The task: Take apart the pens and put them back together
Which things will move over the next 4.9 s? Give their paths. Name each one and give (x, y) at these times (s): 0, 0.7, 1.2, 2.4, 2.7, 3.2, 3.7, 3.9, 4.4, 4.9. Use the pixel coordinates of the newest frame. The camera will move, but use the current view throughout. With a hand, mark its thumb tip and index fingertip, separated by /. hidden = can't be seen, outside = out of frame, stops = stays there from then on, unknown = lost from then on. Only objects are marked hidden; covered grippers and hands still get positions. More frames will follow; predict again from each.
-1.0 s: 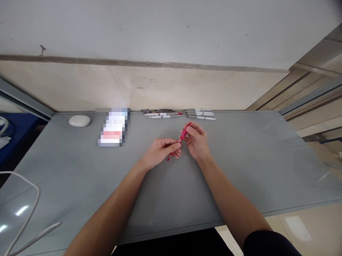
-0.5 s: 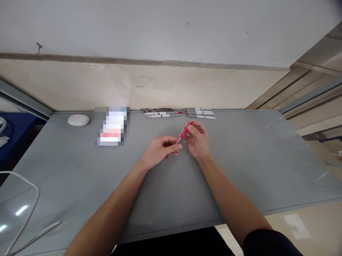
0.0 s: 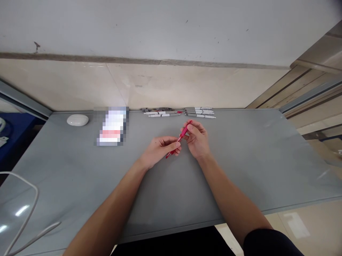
red pen barrel with clicker: (172, 149) (171, 148) (173, 152) (163, 141) (162, 141) (163, 141) (163, 141) (163, 141) (167, 150) (169, 148)
red pen grip section: (185, 130) (184, 130) (189, 129) (183, 118) (178, 115) (180, 117) (183, 115) stops
red ink refill: hidden hidden hidden (163, 128) (163, 128) (164, 128) (165, 128) (166, 128) (176, 137) (181, 135)
left hand: (180, 144)/(182, 145) (181, 145)/(181, 144) (180, 144)/(186, 149) (164, 132)/(167, 127) (164, 131)/(166, 127) (164, 132)/(167, 127) (165, 132)/(167, 127) (167, 133)/(169, 128) (174, 143)/(175, 138) (176, 143)/(178, 141)
right hand: (188, 126)/(189, 123) (187, 126)/(188, 123) (192, 125)/(191, 121) (180, 117)/(176, 114) (180, 116)/(175, 116) (182, 115)/(177, 115) (183, 116)/(179, 112) (180, 123)/(178, 120) (183, 131)/(183, 126) (188, 128)/(188, 126)

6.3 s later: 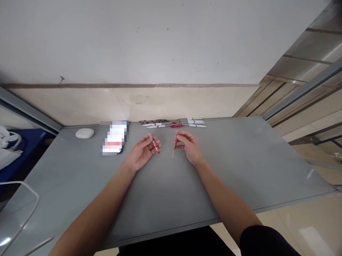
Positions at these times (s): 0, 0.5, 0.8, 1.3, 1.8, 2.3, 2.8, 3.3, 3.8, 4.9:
red pen barrel with clicker: (155, 144) (157, 146) (158, 147) (158, 149) (155, 147) (154, 145) (157, 147) stops
left hand: (153, 139)/(152, 135) (156, 142)/(155, 138) (157, 143)/(155, 140) (158, 145)/(155, 142) (154, 141)/(154, 137) (152, 140)/(153, 135) (155, 142)/(157, 137) (159, 146)/(157, 139) (158, 145)/(154, 139) (157, 145)/(158, 137)
right hand: (179, 135)/(177, 134) (175, 138)/(174, 136) stops

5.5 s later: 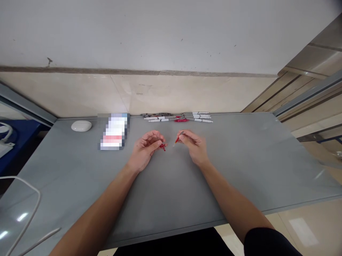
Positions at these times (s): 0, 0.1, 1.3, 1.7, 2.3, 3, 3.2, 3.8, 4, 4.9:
red pen barrel with clicker: (161, 145) (161, 145) (159, 144) (163, 148) (161, 144) (161, 145) (161, 143) (162, 145) (162, 145) (165, 137)
left hand: (161, 142)/(161, 137) (162, 142)/(161, 138) (160, 141)/(155, 137) (164, 144)/(160, 136) (161, 141)/(158, 133) (160, 141)/(159, 134) (160, 141)/(157, 135) (160, 141)/(156, 137) (160, 141)/(158, 135) (169, 132)/(170, 125)
right hand: (181, 137)/(178, 136) (181, 137)/(178, 136) (179, 138)/(178, 135) (181, 136)/(178, 132) (182, 135)/(179, 133) (181, 135)/(180, 132) (182, 134)/(182, 131) (188, 130)/(188, 129) (186, 132)/(186, 130) (180, 126)/(178, 125)

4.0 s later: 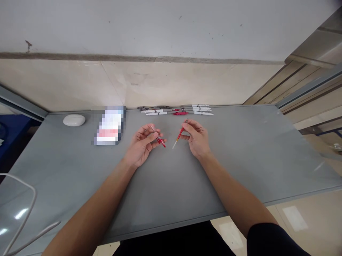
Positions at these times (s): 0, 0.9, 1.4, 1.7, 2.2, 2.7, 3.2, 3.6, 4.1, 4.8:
red pen barrel with clicker: (160, 139) (163, 130) (164, 127) (165, 126) (164, 129) (165, 131) (159, 128) (159, 128) (160, 128) (161, 131)
red pen grip section: (180, 114) (180, 114) (180, 114) (180, 114) (179, 113) (178, 113) (177, 113) (177, 113) (177, 112) (182, 121)
red ink refill: (180, 134) (176, 127) (183, 109) (183, 110) (174, 115) (172, 118) (156, 115) (157, 115) (158, 116) (160, 118)
left hand: (158, 134)/(156, 128) (167, 125)/(168, 117) (170, 124)/(177, 122) (170, 125)/(176, 123) (171, 124)/(172, 129) (171, 126)/(172, 128) (159, 122)/(161, 120) (160, 123)/(161, 120) (160, 123)/(162, 121) (161, 126)/(164, 122)
right hand: (185, 124)/(185, 122) (179, 118)/(176, 117) (192, 100)/(193, 100) (192, 100)/(194, 99) (180, 107)/(180, 107) (180, 111)/(178, 109) (183, 112)/(176, 113) (183, 112)/(179, 115) (180, 114)/(175, 112) (182, 121)/(180, 115)

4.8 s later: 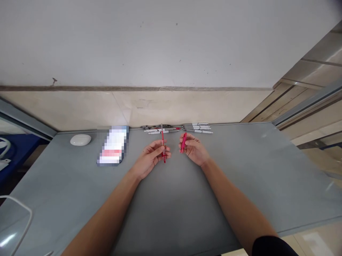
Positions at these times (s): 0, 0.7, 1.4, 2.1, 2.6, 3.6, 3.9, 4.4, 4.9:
red pen barrel with clicker: (164, 152) (166, 152) (163, 154) (163, 154) (164, 154) (168, 151) (168, 153) (170, 159) (170, 152)
red pen grip section: (184, 142) (186, 142) (195, 132) (196, 132) (194, 133) (185, 137) (185, 138) (189, 143) (188, 141)
red ink refill: (163, 139) (170, 140) (174, 145) (177, 145) (176, 145) hidden hidden hidden hidden
left hand: (165, 147)/(167, 142) (170, 148)/(172, 144) (169, 154)/(175, 153) (171, 153)/(175, 154) (172, 153)/(176, 152) (177, 148)/(175, 153) (176, 149)/(175, 155) (179, 153)/(179, 162) (178, 151)/(178, 157)
right hand: (184, 142)/(182, 136) (186, 143)/(186, 139) (197, 131)/(199, 128) (198, 130)/(200, 128) (195, 132)/(198, 130) (186, 135)/(188, 133) (187, 137)/(188, 134) (191, 139)/(193, 137) (190, 137)/(193, 136)

